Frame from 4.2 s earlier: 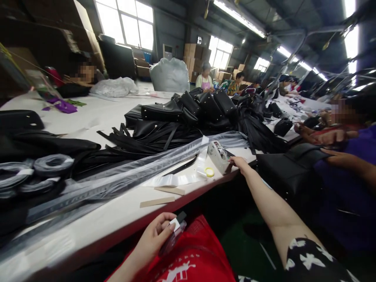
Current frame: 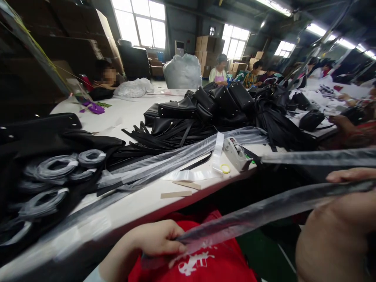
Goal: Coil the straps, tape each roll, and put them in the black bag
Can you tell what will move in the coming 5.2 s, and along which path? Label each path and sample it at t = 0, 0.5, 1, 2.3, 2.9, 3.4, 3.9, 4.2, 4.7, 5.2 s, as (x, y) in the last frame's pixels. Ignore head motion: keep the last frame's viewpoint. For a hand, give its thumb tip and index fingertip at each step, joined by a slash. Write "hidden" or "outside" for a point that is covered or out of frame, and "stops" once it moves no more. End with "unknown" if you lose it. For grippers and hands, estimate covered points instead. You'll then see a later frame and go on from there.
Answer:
plastic-sleeved black strap: (270, 209) (211, 226) (194, 239) (191, 200) (213, 207) (214, 197) (203, 205) (212, 195) (181, 194) (200, 198)
left hand: (187, 252)/(176, 262) (204, 233)/(196, 248) (173, 245)/(165, 261) (174, 183)/(184, 186) (206, 194)/(217, 214) (199, 203)/(201, 216) (202, 216)/(200, 199) (193, 199)/(190, 222) (167, 173)/(186, 191) (190, 196)/(180, 211)

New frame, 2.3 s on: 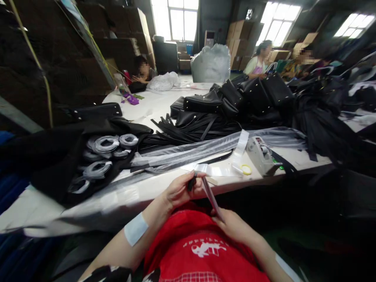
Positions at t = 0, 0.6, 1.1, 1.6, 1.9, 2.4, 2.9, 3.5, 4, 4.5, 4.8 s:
plastic-sleeved black strap: (209, 192) (229, 204) (232, 194) (220, 199) (230, 192) (200, 184) (218, 192) (204, 184) (190, 165) (209, 185) (199, 189)
left hand: (194, 173)/(202, 177) (225, 189)/(233, 212) (216, 197)/(216, 209) (219, 209)/(217, 193) (211, 191)/(205, 211) (190, 162)/(206, 181) (209, 188)/(197, 199) (195, 168)/(200, 195) (181, 161)/(196, 161) (206, 183)/(196, 200) (192, 167)/(202, 192)

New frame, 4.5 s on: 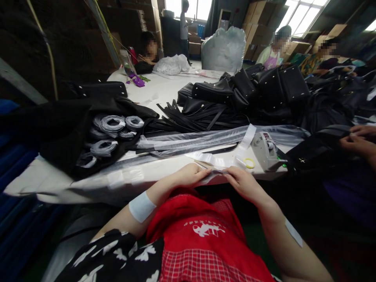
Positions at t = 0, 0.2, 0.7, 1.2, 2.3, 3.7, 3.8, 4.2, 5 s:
plastic-sleeved black strap: (214, 172) (205, 174) (215, 210) (214, 209) (201, 213) (197, 210) (197, 210) (197, 211) (201, 212)
left hand: (213, 169)/(201, 184) (200, 153)/(209, 177) (211, 182)/(213, 178) (217, 200)/(216, 197) (203, 200)/(207, 202) (198, 192)/(202, 194) (199, 193)/(202, 194) (198, 194)/(202, 196) (205, 205)/(203, 204)
right hand: (223, 175)/(220, 177) (219, 176)/(212, 184) (220, 211)/(215, 211) (214, 209)/(216, 208) (204, 193)/(204, 186) (215, 204)/(220, 210) (211, 205)/(216, 210) (204, 203)/(207, 204) (202, 198)/(207, 208)

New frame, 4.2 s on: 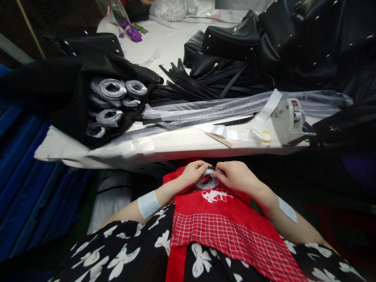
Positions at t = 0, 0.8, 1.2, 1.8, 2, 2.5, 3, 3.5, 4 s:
plastic-sleeved black strap: (207, 180) (211, 181) (208, 181) (212, 182) (212, 182) (212, 182) (211, 181) (209, 170) (211, 170)
small white wrapping strip: (210, 172) (215, 173) (211, 170) (214, 173) (215, 175) (215, 175) (214, 175) (211, 161) (211, 163)
left hand: (208, 165)/(212, 167) (215, 175)/(214, 175) (211, 173)/(208, 173) (216, 173)/(211, 170) (217, 175)/(213, 175) (216, 179)/(216, 177) (214, 173)/(216, 171) (215, 155)/(214, 156) (213, 159)/(212, 155)
right hand: (214, 173)/(217, 175) (213, 169)/(216, 178) (212, 166)/(212, 172) (213, 171)/(212, 174) (215, 173)/(215, 174) (217, 172)/(214, 175) (217, 171)/(216, 173) (217, 172)/(210, 159) (311, 135)/(311, 131)

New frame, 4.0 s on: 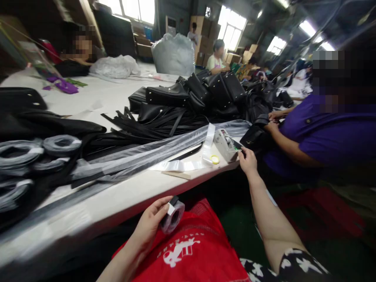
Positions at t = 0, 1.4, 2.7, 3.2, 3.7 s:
plastic-sleeved black strap: (173, 217) (184, 195) (138, 200) outside outside
small white wrapping strip: (171, 209) (188, 193) (135, 202) hidden hidden
left hand: (171, 204)/(172, 198) (189, 190)/(187, 185) (138, 204)/(137, 190) outside (42, 170)/outside
right hand: (240, 153)/(239, 149) (208, 181)/(208, 185) unknown

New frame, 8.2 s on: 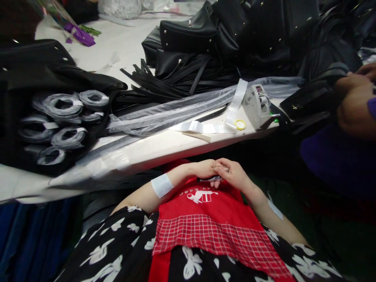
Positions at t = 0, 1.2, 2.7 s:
plastic-sleeved black strap: (211, 179) (223, 169) (242, 149)
left hand: (229, 171)/(220, 184) (219, 168)/(211, 177) (223, 158)/(222, 165)
right hand: (215, 168)/(214, 166) (231, 167)/(236, 171) (245, 147)/(242, 159)

